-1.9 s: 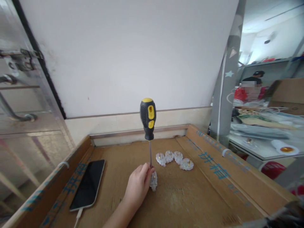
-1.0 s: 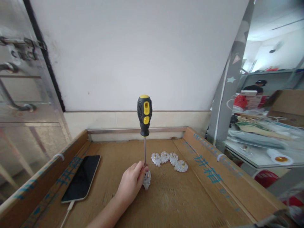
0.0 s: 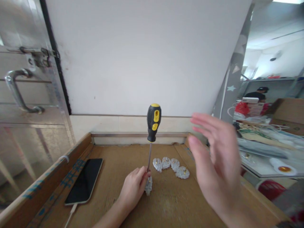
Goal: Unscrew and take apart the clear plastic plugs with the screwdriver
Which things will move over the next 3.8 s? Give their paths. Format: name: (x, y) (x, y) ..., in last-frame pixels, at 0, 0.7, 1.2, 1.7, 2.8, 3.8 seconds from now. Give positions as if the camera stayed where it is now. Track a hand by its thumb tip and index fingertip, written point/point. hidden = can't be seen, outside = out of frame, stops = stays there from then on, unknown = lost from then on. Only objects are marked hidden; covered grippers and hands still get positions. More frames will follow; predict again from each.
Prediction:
black and yellow screwdriver: (152, 136) (154, 137) (152, 138) (150, 141) (152, 139) (158, 136)
left hand: (147, 173)/(148, 179) (151, 182)/(149, 168) (149, 184)/(149, 178) (149, 183)/(147, 179) (149, 189)/(149, 176) (148, 186)/(149, 172)
right hand: (184, 132)/(187, 109) (145, 114)/(148, 108) (144, 111)/(142, 111) (142, 113)/(135, 114) (145, 120)/(137, 112) (150, 110)/(156, 110)

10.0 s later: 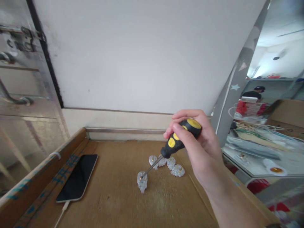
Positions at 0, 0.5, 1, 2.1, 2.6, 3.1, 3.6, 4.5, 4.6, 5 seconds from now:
black and yellow screwdriver: (167, 151) (156, 140) (180, 147) (184, 136) (183, 135) (174, 134) (173, 141) (163, 154) (163, 154) (154, 136)
clear plastic plug: (142, 181) (142, 184) (129, 164) (125, 159) stops
clear plastic plug: (153, 161) (153, 161) (153, 161) (143, 170) (145, 181) stops
right hand: (174, 124)/(174, 119) (148, 111)/(152, 109) (180, 118)/(188, 106) (176, 121)/(181, 117) (173, 117)/(177, 113) (167, 116)/(170, 114) (168, 121)/(170, 121) (177, 124)/(183, 121) (176, 124)/(182, 121) (150, 110)/(159, 115)

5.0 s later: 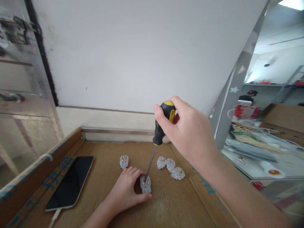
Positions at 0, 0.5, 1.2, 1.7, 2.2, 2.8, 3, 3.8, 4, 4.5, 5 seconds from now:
black and yellow screwdriver: (159, 137) (165, 141) (162, 141) (161, 143) (162, 140) (160, 144) (164, 142) (159, 142) (162, 136) (166, 143) (168, 148)
left hand: (150, 196)/(146, 178) (149, 197)/(146, 178) (148, 187)/(147, 178) (149, 192)/(148, 178) stops
right hand: (155, 108)/(163, 114) (170, 127)/(165, 126) (159, 117)/(156, 122) (159, 131)/(153, 124) (166, 127)/(154, 120) (161, 131)/(154, 119) (159, 121)/(158, 121) (166, 133)/(147, 114) (160, 132)/(156, 118) (167, 125)/(157, 112) (169, 134)/(162, 119)

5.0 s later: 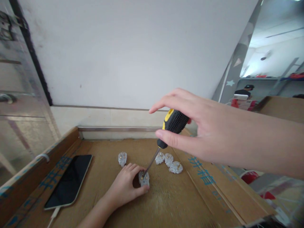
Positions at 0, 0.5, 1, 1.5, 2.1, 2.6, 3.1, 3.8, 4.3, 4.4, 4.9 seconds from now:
black and yellow screwdriver: (162, 142) (159, 139) (158, 139) (157, 139) (165, 131) (184, 128) (179, 157) (175, 182) stops
clear plastic plug: (144, 179) (144, 178) (144, 179) (143, 179) (144, 181) (143, 180) (143, 180) (145, 172) (141, 170) (140, 174) (139, 181)
small clear plug insert: hidden hidden hidden hidden hidden hidden hidden hidden (145, 169) (145, 166) (148, 158)
left hand: (147, 186)/(145, 173) (147, 186)/(146, 173) (147, 187)/(145, 173) (147, 187)/(145, 173) (144, 178)/(144, 169) (136, 167)/(136, 169) (133, 163)/(132, 167) (133, 172)/(136, 167) (141, 187)/(139, 170) (142, 188)/(140, 170) (134, 168)/(136, 160)
right hand: (162, 128)/(156, 113) (159, 123)/(149, 111) (157, 132)/(147, 112) (156, 123)/(150, 111) (167, 110)/(157, 97) (192, 116)/(199, 103) unknown

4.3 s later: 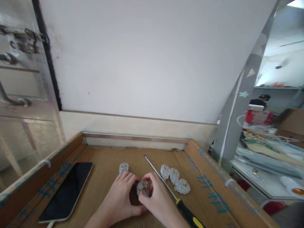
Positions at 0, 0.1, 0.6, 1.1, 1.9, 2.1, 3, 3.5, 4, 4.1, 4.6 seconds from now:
clear plastic plug: (143, 189) (142, 193) (139, 206) stops
small clear plug insert: (147, 186) (147, 182) (152, 172) (146, 176) (146, 179) (146, 180) (144, 179) (148, 180) (148, 180) (148, 179) (145, 175)
brass plug pin: hidden hidden hidden hidden (138, 175) hidden hidden (137, 188) (138, 191) (137, 190) (136, 185)
brass plug pin: hidden hidden (147, 170) (146, 170) (143, 169) (142, 171) (139, 175) hidden hidden hidden hidden
left hand: (142, 207)/(141, 186) (143, 209)/(141, 186) (136, 183)/(138, 174) (136, 182)/(139, 179) (134, 178)/(137, 177) (136, 180)/(139, 175) (134, 177)/(136, 175) (138, 188)/(138, 185) (140, 192)/(145, 193) (140, 191)/(144, 192) (134, 176)/(138, 174)
right hand: (147, 193)/(143, 181) (147, 189)/(144, 178) (146, 172)/(147, 168) (140, 177)/(143, 170) (144, 171)/(145, 166) (144, 171)/(144, 166) (140, 177)/(143, 169) (146, 170)/(147, 166) (145, 170)/(147, 166) (146, 170)/(147, 166) (147, 170)/(144, 164)

